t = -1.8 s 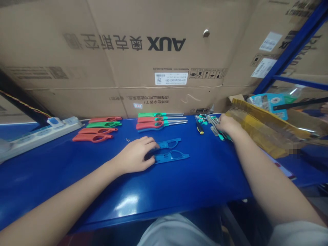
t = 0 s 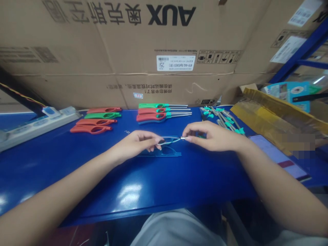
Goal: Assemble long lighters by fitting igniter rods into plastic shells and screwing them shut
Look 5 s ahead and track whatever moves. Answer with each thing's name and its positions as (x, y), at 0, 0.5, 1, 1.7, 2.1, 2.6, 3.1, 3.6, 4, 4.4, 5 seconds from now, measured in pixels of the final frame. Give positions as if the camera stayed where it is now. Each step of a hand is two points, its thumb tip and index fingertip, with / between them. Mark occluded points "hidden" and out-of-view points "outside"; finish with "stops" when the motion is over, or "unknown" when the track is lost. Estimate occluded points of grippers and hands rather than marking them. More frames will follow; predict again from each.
metal igniter rod with green collar and wires: (183, 139) (182, 151) (182, 150) (182, 144) (182, 143) (181, 142) (182, 146) (182, 147) (181, 152) (181, 153) (181, 147)
left hand: (163, 142)/(163, 143) (162, 148)/(162, 146) (161, 145)/(162, 143) (160, 143)/(164, 140) (162, 144)/(163, 137) (162, 143)/(162, 136) (163, 141)/(162, 136) (163, 144)/(162, 139) (162, 150)/(163, 146) stops
right hand: (186, 139)/(184, 141) (185, 155)/(185, 154) (185, 152)/(184, 153) (184, 146)/(177, 144) (185, 146)/(174, 142) (185, 146)/(170, 142) (184, 149)/(172, 144) (185, 150)/(175, 149) (186, 153)/(180, 154) (185, 153)/(181, 156) (184, 147)/(180, 150)

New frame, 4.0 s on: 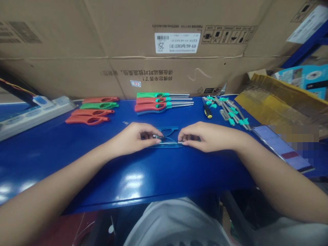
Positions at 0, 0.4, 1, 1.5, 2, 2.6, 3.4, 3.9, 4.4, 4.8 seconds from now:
left hand: (162, 141)/(163, 137) (161, 142)/(164, 139) (161, 142)/(164, 138) (161, 148)/(163, 138) (162, 147)/(164, 137) (162, 147)/(167, 138) (160, 142)/(166, 138) (158, 140)/(163, 139) (162, 142)/(168, 141) (163, 145)/(169, 141)
right hand: (187, 144)/(181, 145) (185, 144)/(181, 147) (185, 138)/(180, 141) (185, 138)/(182, 143) (186, 139)/(187, 144) (175, 144)/(173, 140) (175, 141)/(175, 140) (175, 141)/(174, 139) (177, 143)/(172, 141) (174, 142)/(172, 143)

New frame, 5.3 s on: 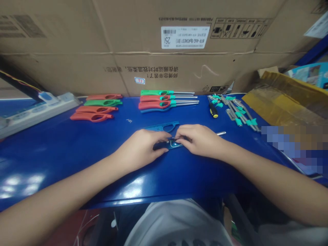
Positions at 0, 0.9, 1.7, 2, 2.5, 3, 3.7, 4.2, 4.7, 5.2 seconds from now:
left hand: (166, 149)/(173, 140) (165, 149)/(175, 139) (166, 149)/(174, 148) (165, 149)/(174, 148) (164, 148)/(174, 147) (165, 148)/(176, 148) (166, 147)/(174, 146) (164, 145)/(172, 138) (166, 146)/(174, 142) (166, 146)/(173, 141)
right hand: (179, 140)/(178, 142) (179, 139)/(177, 142) (187, 141)/(181, 144) (186, 142)/(185, 145) (188, 142)/(186, 145) (188, 141)/(187, 145) (183, 139)/(181, 141) (176, 138)/(180, 139) stops

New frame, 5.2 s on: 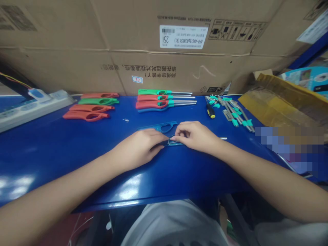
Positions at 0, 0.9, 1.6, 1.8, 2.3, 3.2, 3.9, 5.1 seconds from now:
metal igniter rod with green collar and wires: (191, 141) (199, 140) (199, 140) (199, 140) (199, 140) hidden hidden hidden
small green plastic trigger: hidden hidden (219, 104) (224, 98) (193, 122) (177, 139) (173, 140) (172, 140)
left hand: (163, 146)/(171, 141) (163, 145)/(169, 145) (165, 145)/(172, 145) (167, 146)/(170, 146) (169, 144)/(168, 144) (169, 149)/(170, 140) stops
right hand: (172, 139)/(178, 140) (204, 112)/(198, 111) (217, 108)/(215, 107) (217, 99)/(217, 100) (197, 121)/(193, 121) (182, 141)/(184, 139) (181, 141)/(182, 143) (183, 142)/(184, 146)

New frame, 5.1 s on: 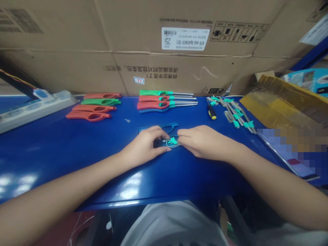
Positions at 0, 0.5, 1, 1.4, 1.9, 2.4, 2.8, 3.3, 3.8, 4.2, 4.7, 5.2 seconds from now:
small translucent gas tank with valve: hidden hidden hidden hidden hidden hidden hidden (228, 109) (199, 109) (175, 133) (161, 122) (168, 134)
left hand: (170, 149)/(170, 141) (171, 148)/(172, 139) (171, 148)/(173, 141) (172, 148)/(174, 139) (168, 146)/(175, 139) (166, 148)/(175, 139) (167, 145)/(178, 138) (164, 148)/(172, 135) (163, 147)/(174, 136) (174, 143)/(175, 129) (167, 124)/(163, 128) (172, 134)/(165, 140)
right hand: (183, 143)/(185, 146) (182, 143)/(185, 146) (181, 143)/(181, 148) (178, 146)/(180, 144) (179, 150)/(176, 151) (184, 150)/(185, 151) (184, 136)/(178, 132) (226, 117)/(226, 114) (195, 115)/(199, 112) (170, 138)/(173, 134) (177, 150)/(170, 146) (174, 141)/(177, 138)

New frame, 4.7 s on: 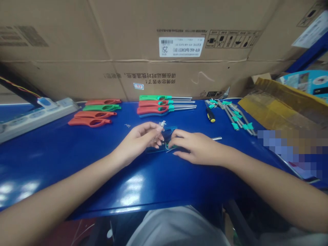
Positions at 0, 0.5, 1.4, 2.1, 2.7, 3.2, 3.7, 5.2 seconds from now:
small translucent gas tank with valve: (160, 127) (167, 139) (168, 140) (167, 139) (168, 140) (168, 138) (168, 139) (169, 141)
left hand: (166, 129)/(162, 133) (171, 138)/(165, 144) (170, 139)/(164, 146) (169, 139)/(164, 144) (170, 140)/(165, 146) (170, 138)/(165, 144) (171, 140)/(164, 145) (171, 142)/(166, 147)
right hand: (177, 154)/(170, 150) (174, 145)/(177, 142) (174, 140)/(173, 141) (175, 138)/(170, 140) (174, 139)/(173, 143) (175, 136)/(172, 143) (174, 136)/(176, 142) (174, 140)/(177, 144)

